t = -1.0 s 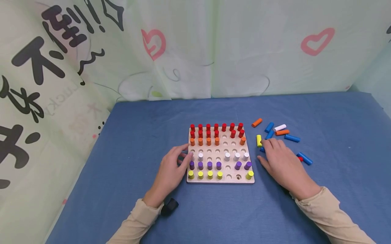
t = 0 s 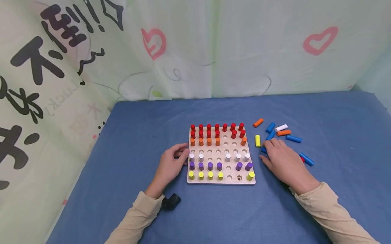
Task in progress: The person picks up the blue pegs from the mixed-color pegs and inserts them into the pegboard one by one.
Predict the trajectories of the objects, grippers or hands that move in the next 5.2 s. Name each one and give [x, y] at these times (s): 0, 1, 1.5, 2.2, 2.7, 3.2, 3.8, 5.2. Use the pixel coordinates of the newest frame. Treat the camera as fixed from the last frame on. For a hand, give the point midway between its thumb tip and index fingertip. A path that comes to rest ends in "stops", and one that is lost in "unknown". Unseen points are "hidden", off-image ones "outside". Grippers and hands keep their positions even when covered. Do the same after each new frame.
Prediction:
blue cylindrical peg: [265, 150] [265, 150] [265, 150] [262, 147] [259, 143] [255, 142] [248, 140] [233, 139]
right hand: [265, 153] [266, 153] [266, 153] [262, 149] [259, 145] [256, 144] [249, 142] [237, 141]

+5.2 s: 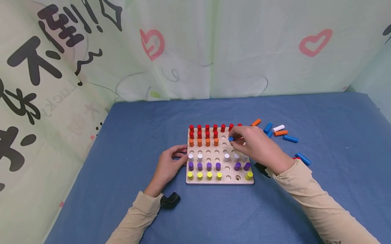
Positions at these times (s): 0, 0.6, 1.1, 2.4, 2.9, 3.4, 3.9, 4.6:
blue cylindrical peg: [232, 139] [226, 138] [221, 139] [209, 143] [205, 144] [200, 146] [196, 146] [190, 148]
right hand: [235, 142] [229, 140] [225, 142] [213, 145] [209, 147] [204, 147] [201, 147] [195, 148]

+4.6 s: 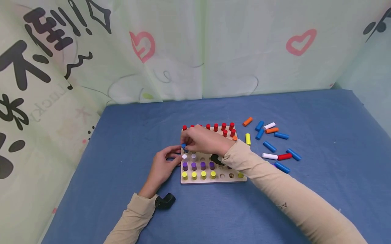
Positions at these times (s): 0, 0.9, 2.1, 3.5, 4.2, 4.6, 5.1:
right hand: [190, 147] [188, 149] [193, 148] [214, 144] [230, 141] [240, 140] [249, 141]

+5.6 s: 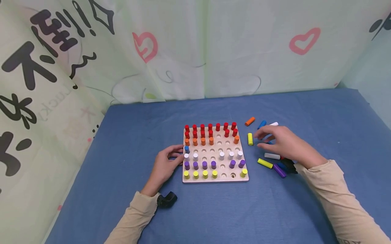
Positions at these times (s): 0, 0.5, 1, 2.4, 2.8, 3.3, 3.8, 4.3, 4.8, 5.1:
blue cylindrical peg: [271, 145] [271, 145] [271, 145] [270, 146] [269, 143] [264, 139] [261, 138] [255, 137] [249, 136] [245, 136]
right hand: [260, 143] [265, 144] [270, 145] [272, 146] [272, 143] [267, 140] [263, 140] [259, 139] [253, 138] [248, 138]

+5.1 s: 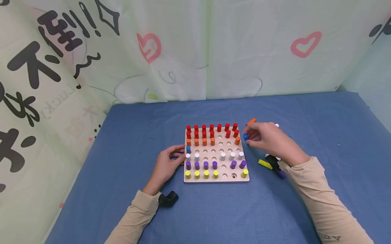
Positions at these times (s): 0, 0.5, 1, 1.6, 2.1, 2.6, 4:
blue cylindrical peg: [246, 137] [239, 138] [233, 138] [224, 138] [219, 139] [213, 140] [201, 142]
right hand: [249, 139] [243, 139] [237, 141] [229, 140] [223, 141] [218, 142] [205, 144]

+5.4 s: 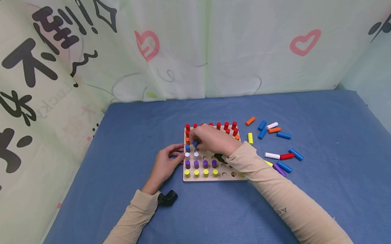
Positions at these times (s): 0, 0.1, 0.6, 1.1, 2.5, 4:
right hand: [200, 147] [200, 147] [199, 149] [199, 150] [211, 143] [234, 140]

